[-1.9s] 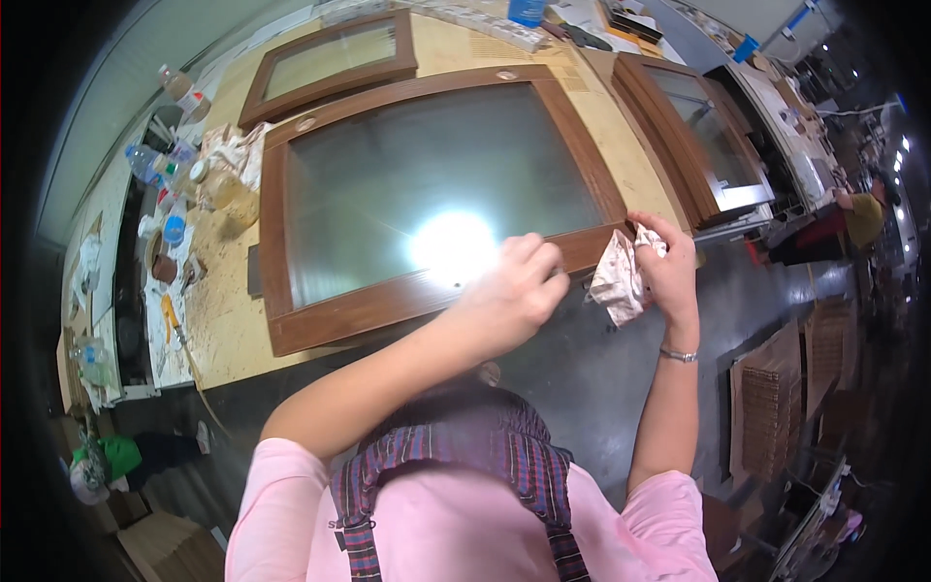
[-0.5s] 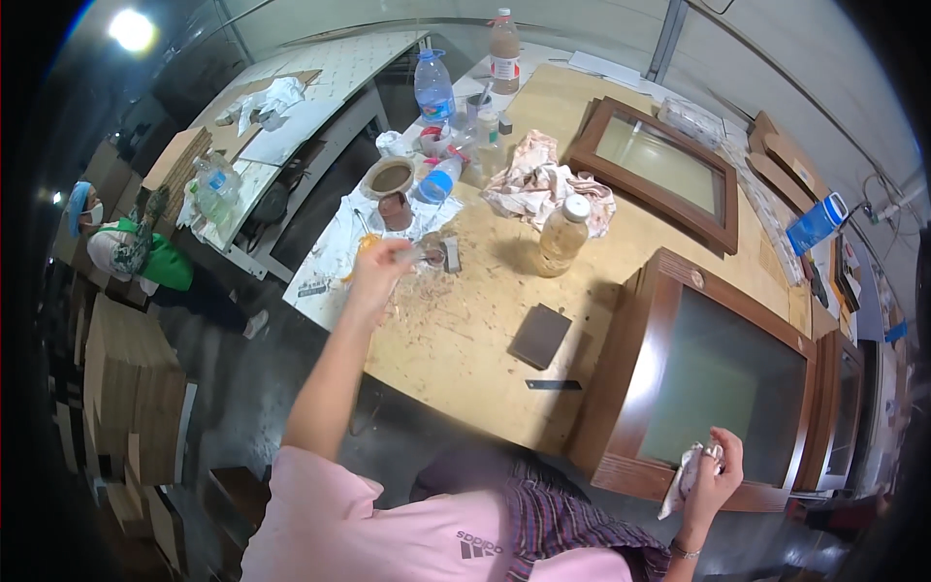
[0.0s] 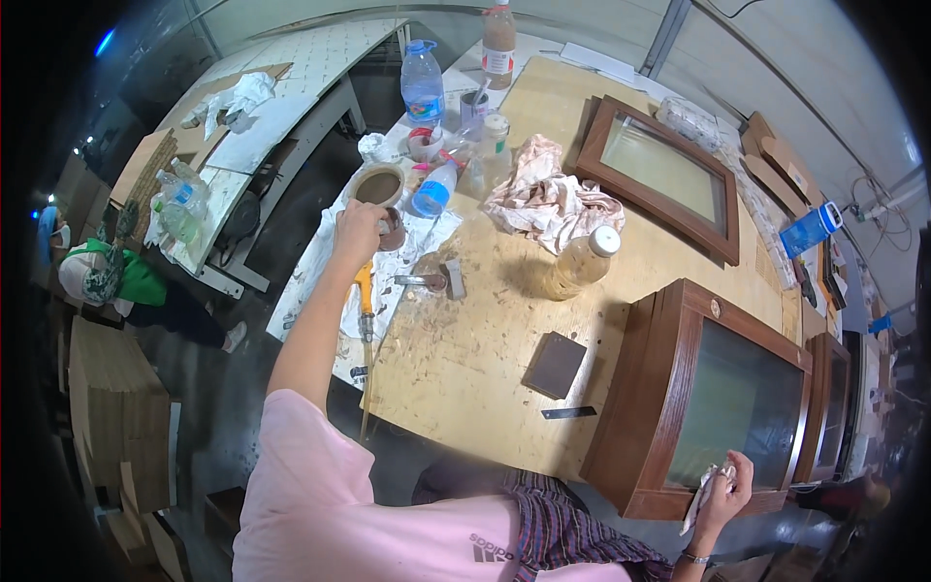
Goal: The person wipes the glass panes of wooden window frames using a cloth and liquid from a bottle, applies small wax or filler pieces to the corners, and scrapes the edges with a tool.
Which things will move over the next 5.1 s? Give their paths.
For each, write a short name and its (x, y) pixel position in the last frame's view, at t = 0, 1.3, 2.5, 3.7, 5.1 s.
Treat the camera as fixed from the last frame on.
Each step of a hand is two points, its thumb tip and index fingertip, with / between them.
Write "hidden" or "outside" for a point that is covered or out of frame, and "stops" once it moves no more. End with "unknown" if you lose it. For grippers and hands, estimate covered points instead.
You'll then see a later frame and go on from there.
stained white cloth: (704, 495) hidden (697, 494) (689, 436) (663, 309)
small gray pad with brown stain: (384, 226) (379, 227) (670, 291) (704, 365) (718, 276)
left hand: (376, 229)/(385, 219) (376, 239)/(376, 231) (655, 282)/(679, 282) (692, 355)/(708, 347) (671, 300)/(664, 283)

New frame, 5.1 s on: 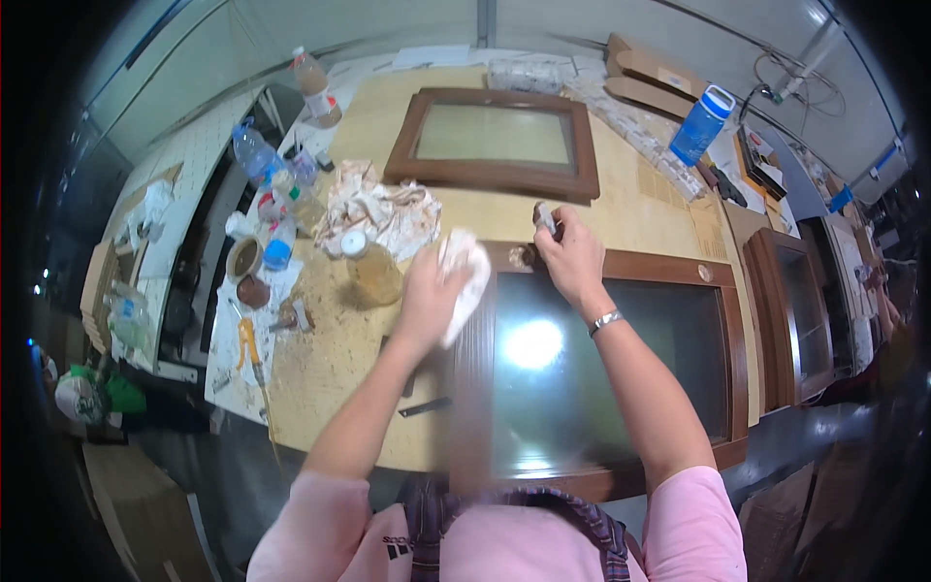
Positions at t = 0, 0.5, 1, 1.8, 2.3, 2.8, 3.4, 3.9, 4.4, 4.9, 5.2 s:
stained white cloth: (465, 279) (454, 240) (482, 314) (450, 468) (449, 488) (473, 437) (526, 404) (525, 404) (524, 400) (517, 401) (510, 401)
small gray pad with brown stain: (544, 218) (542, 212) (552, 209) (555, 200) (553, 196) (612, 451) (478, 509) (517, 507) (610, 499) (633, 491) (694, 475)
left hand: (468, 267)/(459, 252) (458, 237)/(458, 235) (490, 353)/(480, 312) (449, 475)/(445, 459) (458, 509)/(451, 498) (479, 438)/(470, 418) (546, 391)/(532, 368) (546, 391)/(530, 362) (540, 387)/(526, 363) (536, 388)/(522, 368) (524, 385)/(509, 369)
right hand: (541, 228)/(551, 224) (539, 223)/(550, 216) (547, 218)/(559, 214) (550, 208)/(560, 203) (550, 207)/(557, 207) (622, 464)/(618, 438) (500, 520)/(480, 505) (522, 516)/(519, 500) (596, 505)/(612, 492) (627, 496)/(642, 482) (687, 479)/(700, 466)

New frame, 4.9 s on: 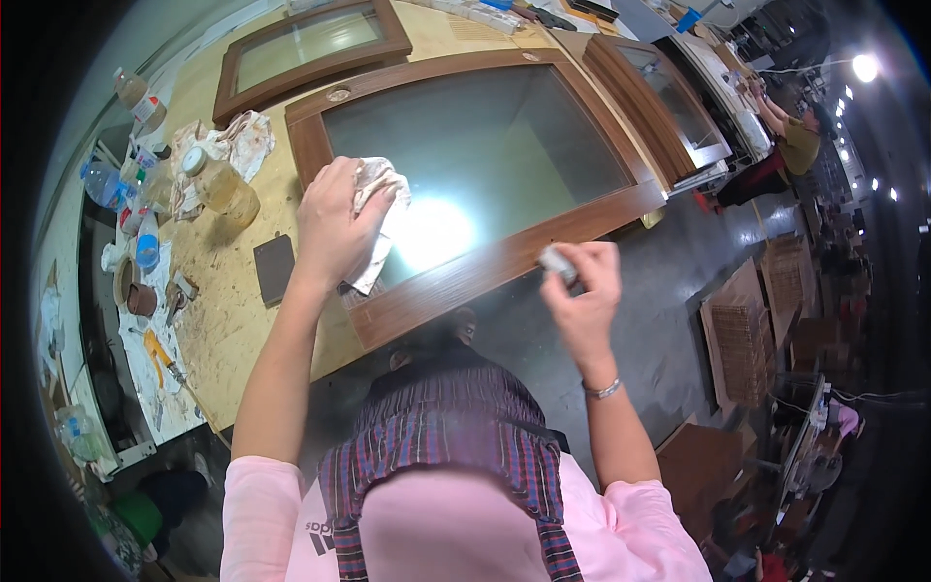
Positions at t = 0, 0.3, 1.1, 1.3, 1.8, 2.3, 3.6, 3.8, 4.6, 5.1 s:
stained white cloth: (378, 215) (372, 219) (345, 224) (341, 227) (349, 226) (635, 202) (399, 379) (314, 490) (372, 262) (432, 247)
small gray pad with brown stain: (557, 263) (616, 232) (621, 227) (650, 213) (676, 167) (560, 100) (568, 98) (565, 100) (575, 104) (590, 105)
left hand: (388, 191)/(368, 182) (376, 193)/(356, 188) (341, 204)/(334, 190) (336, 206)/(329, 195) (343, 206)/(337, 195) (653, 233)/(654, 222) (370, 389)/(343, 368) (340, 477)/(318, 462) (416, 321)/(420, 301) (440, 279)/(437, 290)
right hand: (555, 272)/(560, 249) (611, 239)/(617, 220) (635, 234)/(633, 212) (659, 223)/(654, 201) (674, 172)/(670, 159) (561, 105)/(549, 99) (572, 93)/(557, 91) (570, 100)/(557, 99) (581, 101)/(567, 100) (595, 109)/(581, 102)

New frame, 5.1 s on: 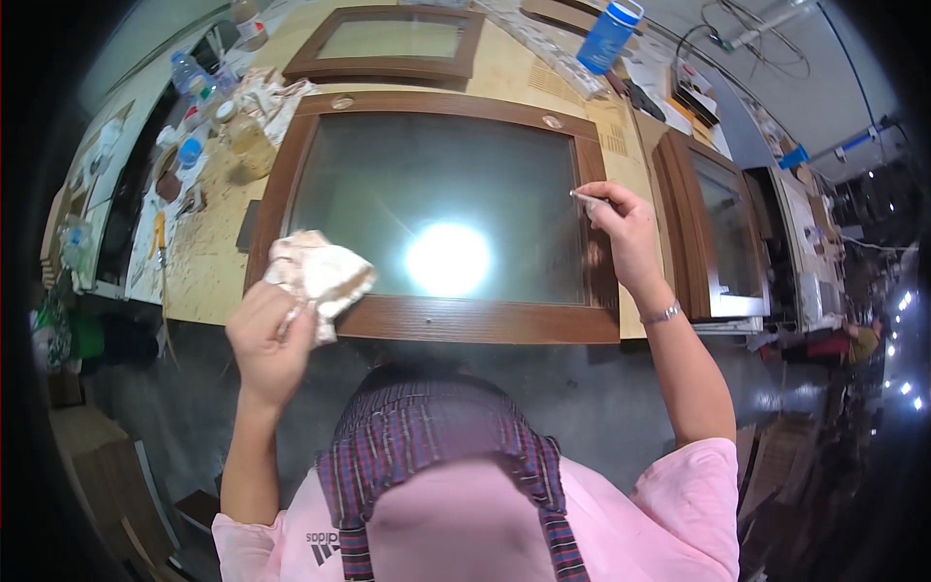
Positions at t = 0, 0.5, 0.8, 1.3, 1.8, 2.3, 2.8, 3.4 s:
stained white cloth: (317, 276) (176, 279) (199, 324) (212, 317) (226, 295) (251, 283) (346, 290) (540, 276)
small gray pad with brown stain: (586, 201) (426, 286) (299, 290) (303, 291) (366, 301) (571, 313) (636, 292) (586, 195)
left hand: (310, 306)/(301, 313) (128, 299)/(144, 295) (159, 338)/(175, 337) (176, 323)/(192, 327) (186, 302)/(202, 310) (210, 287)/(223, 303) (289, 278)/(303, 301) (574, 329)/(591, 308)
right hand: (589, 207)/(578, 193) (425, 297)/(415, 279) (301, 297)/(298, 280) (305, 299)/(304, 282) (365, 314)/(364, 292) (573, 321)/(567, 303) (637, 297)/(629, 287) (585, 198)/(585, 195)

